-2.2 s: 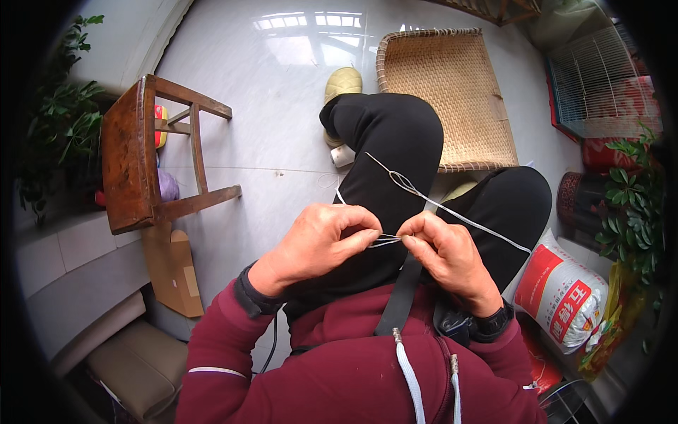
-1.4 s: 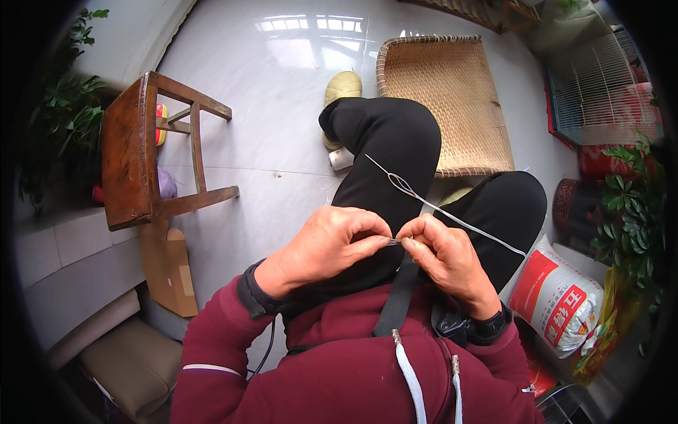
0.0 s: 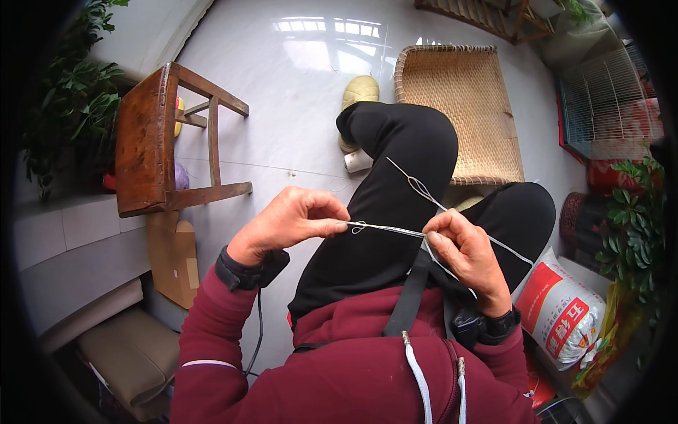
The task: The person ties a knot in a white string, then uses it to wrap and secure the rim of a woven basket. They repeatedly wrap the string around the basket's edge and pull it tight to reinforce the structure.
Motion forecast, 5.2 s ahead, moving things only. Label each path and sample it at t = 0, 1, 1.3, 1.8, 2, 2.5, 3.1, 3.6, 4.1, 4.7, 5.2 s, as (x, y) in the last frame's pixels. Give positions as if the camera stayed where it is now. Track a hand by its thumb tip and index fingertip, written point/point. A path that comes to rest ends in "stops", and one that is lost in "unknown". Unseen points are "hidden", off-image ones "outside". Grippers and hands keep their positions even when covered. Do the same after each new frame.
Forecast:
white string: (397, 230) (376, 228) (390, 229) (409, 233) (450, 273) (514, 275) (440, 253) (430, 267) (380, 218) (373, 222) (371, 224)
left hand: (344, 229)/(345, 217) (296, 211)/(297, 214) (275, 198)/(275, 200) (242, 177)/(241, 161) (383, 261)/(406, 238) (480, 264)/(470, 275) (311, 201)/(308, 211) (352, 217)/(351, 226) (350, 216)/(353, 228) (319, 214)/(323, 219) (316, 220)/(316, 227)
right hand: (431, 236)/(429, 234) (435, 237)/(436, 237) (469, 236)/(466, 218) (458, 292)/(464, 282) (469, 293)/(475, 288) (546, 294)/(546, 298) (564, 312)/(562, 319) (543, 289)/(549, 271) (396, 226)/(401, 233) (412, 227)/(412, 235) (423, 221)/(422, 228)

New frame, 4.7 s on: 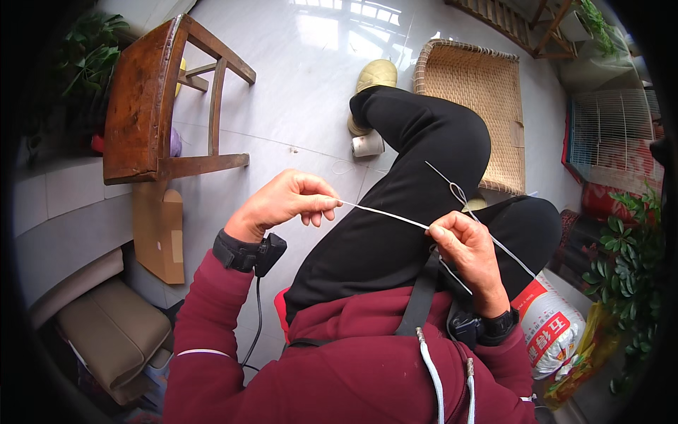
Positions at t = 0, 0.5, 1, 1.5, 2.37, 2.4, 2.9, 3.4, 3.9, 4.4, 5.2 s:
white string: (392, 216) (390, 219) (394, 228) (354, 225) (410, 214) (406, 223) (404, 233) (408, 222) (410, 223) (415, 228) (440, 201)
left hand: (333, 200)/(336, 206) (330, 206)/(328, 214) (319, 207)/(319, 214) (314, 217)/(315, 222) (372, 231)/(372, 226) (377, 231)/(378, 225) (395, 239)/(392, 231) (400, 236)/(401, 221) (400, 219)/(400, 214) (399, 233)/(408, 219) (436, 179)/(440, 183)
right hand: (433, 227)/(431, 234) (444, 222)/(441, 228) (452, 252)/(460, 227) (388, 228)/(389, 232) (432, 226)/(435, 225) (424, 229)/(427, 230) (408, 232)/(408, 240) (416, 224)/(416, 230) (417, 230)/(415, 232) (419, 232)/(424, 232) (437, 224)/(446, 220)

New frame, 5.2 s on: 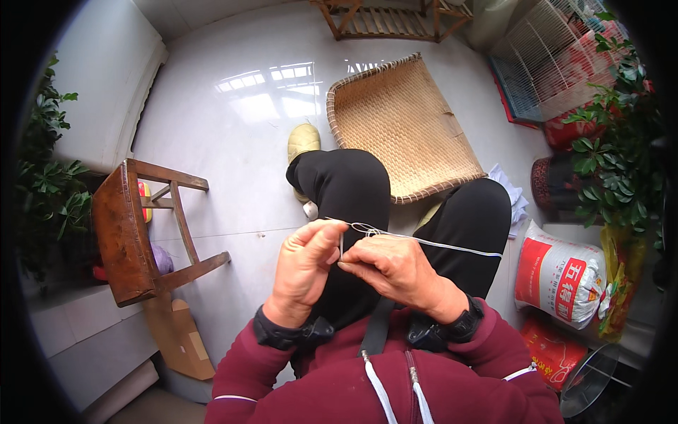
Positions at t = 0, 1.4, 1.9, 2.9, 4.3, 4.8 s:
white string: (342, 246) (353, 279) (378, 257) (360, 266) (368, 290) (363, 290)
left hand: (333, 231)/(340, 231) (357, 289)/(328, 278) (327, 288)/(320, 256) (353, 258)/(355, 248) (369, 300)/(343, 291) (353, 303)/(347, 292)
right hand: (346, 265)/(353, 259) (361, 282)/(370, 277) (385, 273)/(389, 268) (365, 280)/(373, 273) (376, 293)/(382, 288) (381, 284)/(385, 283)

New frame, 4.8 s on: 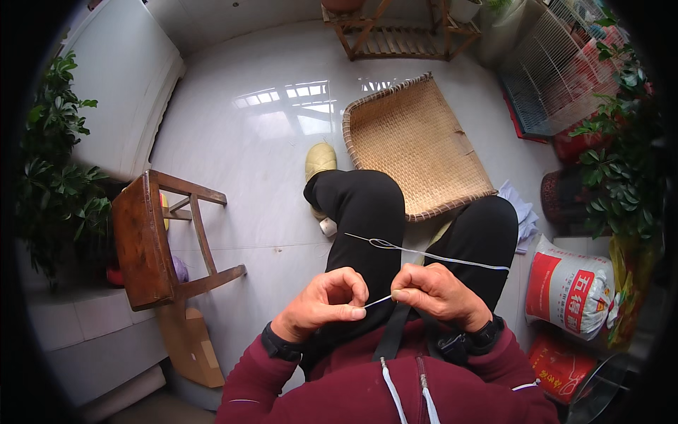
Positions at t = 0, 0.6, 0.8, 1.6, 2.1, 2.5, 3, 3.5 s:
white string: (378, 301) (376, 269) (385, 275) (381, 292) (385, 311) (389, 297) (406, 278) (416, 276)
left hand: (368, 313)/(363, 302) (370, 264)/(375, 252) (371, 271)/(383, 262) (378, 299)/(358, 296) (365, 323)/(340, 309) (366, 310)/(369, 280) (314, 251)/(317, 248) (192, 177)/(193, 181)
right hand: (395, 295)/(398, 294) (379, 286)/(386, 280) (391, 285)/(400, 279) (394, 297)/(402, 292) (408, 311)/(410, 307) (406, 305)/(411, 300) (465, 300)/(466, 299) (520, 314)/(516, 318)

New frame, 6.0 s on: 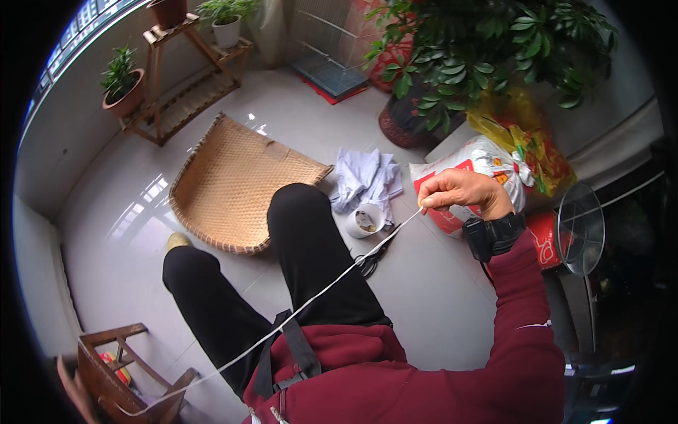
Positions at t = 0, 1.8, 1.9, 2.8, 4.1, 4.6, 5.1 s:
white string: (297, 313) (263, 275) (263, 275) (267, 271) (282, 274) (265, 262) (302, 245)
large sewing needle: hidden (339, 257) (339, 257) (338, 234) (338, 225) (337, 221) (311, 242)
left hand: (72, 358)/(58, 340) (191, 294)/(198, 304) (191, 294)/(197, 304) (208, 309)/(212, 318) (221, 335)/(231, 337) (184, 322)/(176, 301) (301, 259)/(299, 252)
right hand: (425, 205)/(424, 214) (339, 256)/(343, 249) (339, 256)/(343, 250) (340, 236)/(343, 237) (345, 208)/(347, 214) (337, 207)/(339, 213) (310, 225)/(312, 230)

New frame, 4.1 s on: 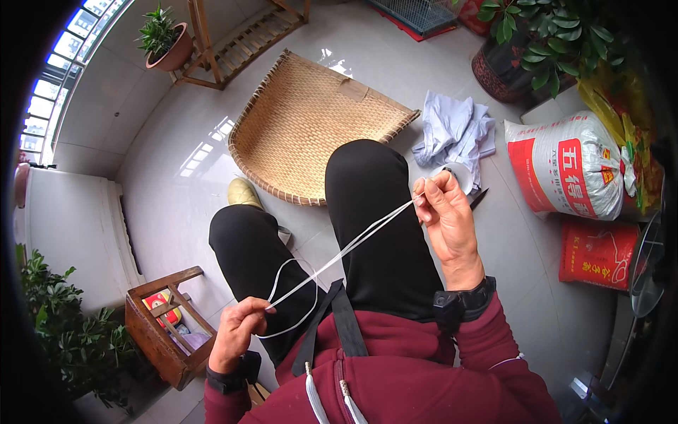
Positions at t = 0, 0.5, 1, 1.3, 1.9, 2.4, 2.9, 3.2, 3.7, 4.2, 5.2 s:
white string: (337, 258) (312, 252) (361, 243) (345, 254) (354, 268) (341, 260) (360, 247) (376, 258) (350, 244) (375, 234) (360, 260)
large sewing needle: (418, 197) (416, 199) (369, 234) (362, 242) (357, 259) (367, 269) (383, 258) (409, 219) (514, 158) (569, 139) (586, 153)
left hand: (260, 312)/(271, 313) (222, 296)/(214, 273) (357, 261)/(358, 246) (338, 261)/(343, 255) (325, 270)/(328, 263) (331, 282)/(337, 279) (350, 279)/(356, 276) (348, 278)/(356, 276) (235, 318)/(222, 295) (264, 338)/(256, 319) (183, 309)/(187, 306)
right hand: (430, 183)/(431, 189) (419, 188)/(421, 194) (374, 221)/(378, 225) (350, 249)/(346, 223) (389, 246)/(381, 219) (363, 278)/(366, 259) (362, 263)/(375, 253) (394, 222)/(403, 218) (523, 145)/(521, 146) (582, 132)/(575, 130) (595, 142)/(596, 145)

